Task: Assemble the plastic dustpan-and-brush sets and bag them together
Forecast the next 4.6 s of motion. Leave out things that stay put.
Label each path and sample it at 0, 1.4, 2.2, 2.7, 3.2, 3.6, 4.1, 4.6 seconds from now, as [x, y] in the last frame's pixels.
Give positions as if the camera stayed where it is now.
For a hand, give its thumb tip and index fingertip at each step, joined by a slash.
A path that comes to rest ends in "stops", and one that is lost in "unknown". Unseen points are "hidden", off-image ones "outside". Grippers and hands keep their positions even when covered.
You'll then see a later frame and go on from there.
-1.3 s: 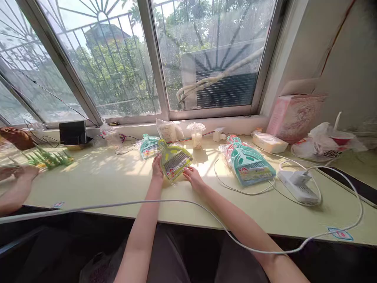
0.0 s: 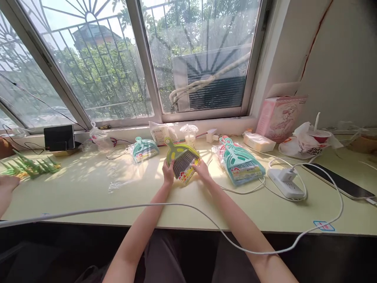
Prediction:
lime green dustpan: [182, 160] [178, 176] [169, 162] [184, 165] [186, 172] [182, 169] [164, 162] [170, 162]
lime green hand brush: [181, 159] [208, 168] [189, 165] [184, 164] [187, 170] [182, 167] [164, 161] [170, 162]
printed label card of the green set: [188, 172] [200, 176] hidden hidden hidden hidden [189, 177] [192, 179]
left hand: [174, 159]/[173, 158] [168, 164]/[167, 165] [166, 156]/[167, 155] [183, 163]/[180, 158] [186, 165]/[182, 169] [176, 161]/[174, 163] [162, 165]/[158, 161] [166, 164]/[163, 161]
right hand: [193, 167]/[195, 159] [205, 162]/[207, 162] [192, 156]/[194, 158] [191, 159]/[193, 155] [188, 162]/[188, 159] [195, 156]/[191, 155] [192, 174]/[191, 177] [193, 176]/[191, 175]

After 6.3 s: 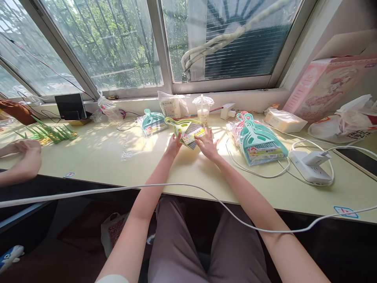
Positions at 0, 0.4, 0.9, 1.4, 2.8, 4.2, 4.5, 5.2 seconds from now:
lime green dustpan: [188, 131] [191, 134] [191, 131] [190, 132] [192, 132] [197, 139] [193, 133] [198, 133]
lime green hand brush: [187, 130] [190, 132] [190, 130] [189, 132] [191, 132] [195, 136] [191, 132] [196, 130]
printed label card of the green set: [193, 134] [196, 142] [194, 141] [184, 149] [196, 139] [201, 145] [200, 141] [202, 139]
left hand: [183, 131]/[182, 130] [190, 140]/[187, 133] [189, 139]/[185, 132] [187, 136]/[185, 133] [191, 142]/[188, 133] [195, 147]/[192, 136] [194, 144]/[189, 134] [196, 145]/[190, 128]
right hand: [195, 140]/[194, 138] [200, 142]/[196, 140] [192, 147]/[188, 137] [183, 155]/[178, 147] [191, 145]/[193, 135] [214, 133]/[219, 130] unknown

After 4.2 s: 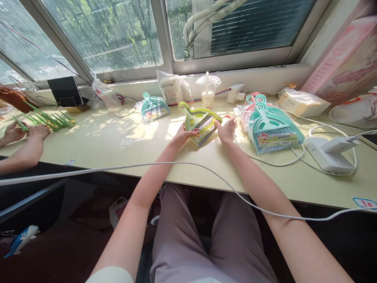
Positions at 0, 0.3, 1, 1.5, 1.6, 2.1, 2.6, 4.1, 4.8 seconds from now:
lime green dustpan: [200, 124] [196, 118] [202, 117] [205, 118] [205, 118] [202, 126] [200, 126] [203, 115] [199, 116]
lime green hand brush: [199, 122] [194, 116] [200, 115] [203, 117] [203, 117] [200, 125] [198, 123] [201, 112] [197, 113]
printed label card of the green set: [204, 131] [203, 127] [207, 124] [210, 125] [209, 124] [210, 128] [205, 127] [208, 121] [204, 122]
clear plastic bag of the green set: [135, 140] [135, 140] [135, 140] [135, 140] [137, 133] [162, 121] [173, 105] [193, 99] [191, 104]
left hand: [199, 133]/[195, 121] [197, 130]/[192, 119] [200, 131]/[193, 112] [154, 127]/[150, 121] [160, 127]/[162, 124] [180, 128]/[180, 126] [177, 121]/[181, 116] [198, 125]/[198, 112] [172, 109]/[188, 106]

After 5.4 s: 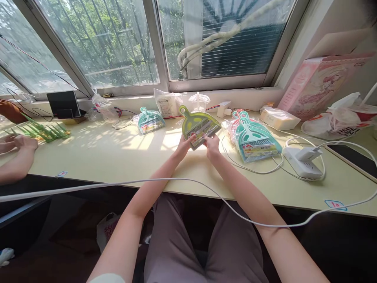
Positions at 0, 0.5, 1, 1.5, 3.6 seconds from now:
printed label card of the green set: [203, 134] [201, 131] [198, 130] [200, 135] [193, 133]
clear plastic bag of the green set: [199, 128] [198, 129] [195, 128] [198, 137] [192, 132]
left hand: [197, 136]/[196, 129] [198, 138]/[193, 130] [196, 137]/[192, 130] [199, 140]/[195, 135] [185, 136]/[183, 130]
right hand: [202, 133]/[206, 132] [201, 131]/[205, 130] [200, 131]/[203, 129] [200, 134]/[205, 132] [206, 126]/[207, 125]

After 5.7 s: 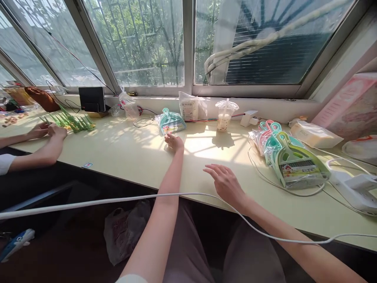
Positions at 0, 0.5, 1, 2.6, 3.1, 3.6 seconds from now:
teal dustpan: [171, 122] [171, 121] [183, 141] [204, 137] [215, 131] [211, 135]
teal hand brush: [171, 121] [170, 121] [182, 140] [203, 136] [213, 129] [209, 132]
printed label card of the teal set: [173, 128] [174, 127] [186, 148] [208, 144] [218, 139] [216, 142]
clear plastic bag of the teal set: [170, 126] [171, 124] [187, 143] [202, 138] [157, 140] [157, 140]
left hand: [178, 137]/[172, 131] [170, 132]/[164, 130] [178, 149]/[176, 142] [189, 131]/[197, 129] [160, 135]/[162, 136] [200, 132]/[202, 132]
right hand: [218, 177]/[201, 170] [193, 162]/[186, 162] [195, 160]/[187, 149] [211, 144]/[215, 139] [221, 138]/[225, 136] [217, 141]/[220, 140]

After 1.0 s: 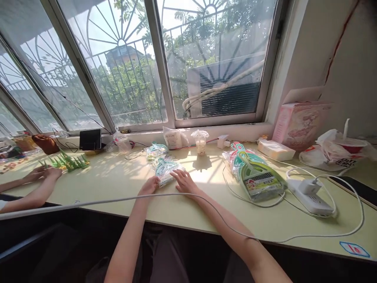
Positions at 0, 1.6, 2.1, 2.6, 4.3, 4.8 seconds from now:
teal dustpan: [167, 170] [185, 164] [192, 158] [190, 161] hidden [182, 171]
teal hand brush: [166, 168] [184, 162] [191, 156] [189, 159] [209, 186] [209, 182]
printed label card of the teal set: [169, 176] [188, 170] [195, 164] [194, 167] hidden hidden
clear plastic bag of the teal set: [166, 171] [171, 166] [133, 172] stops
left hand: [161, 177]/[160, 171] [170, 160]/[178, 158] [147, 166]/[150, 167] [179, 160]/[181, 160] unknown
right hand: [177, 186]/[169, 176] [188, 169]/[193, 165] [195, 164]/[200, 161] [194, 166]/[197, 164] [204, 171]/[207, 171] [212, 173]/[212, 172]

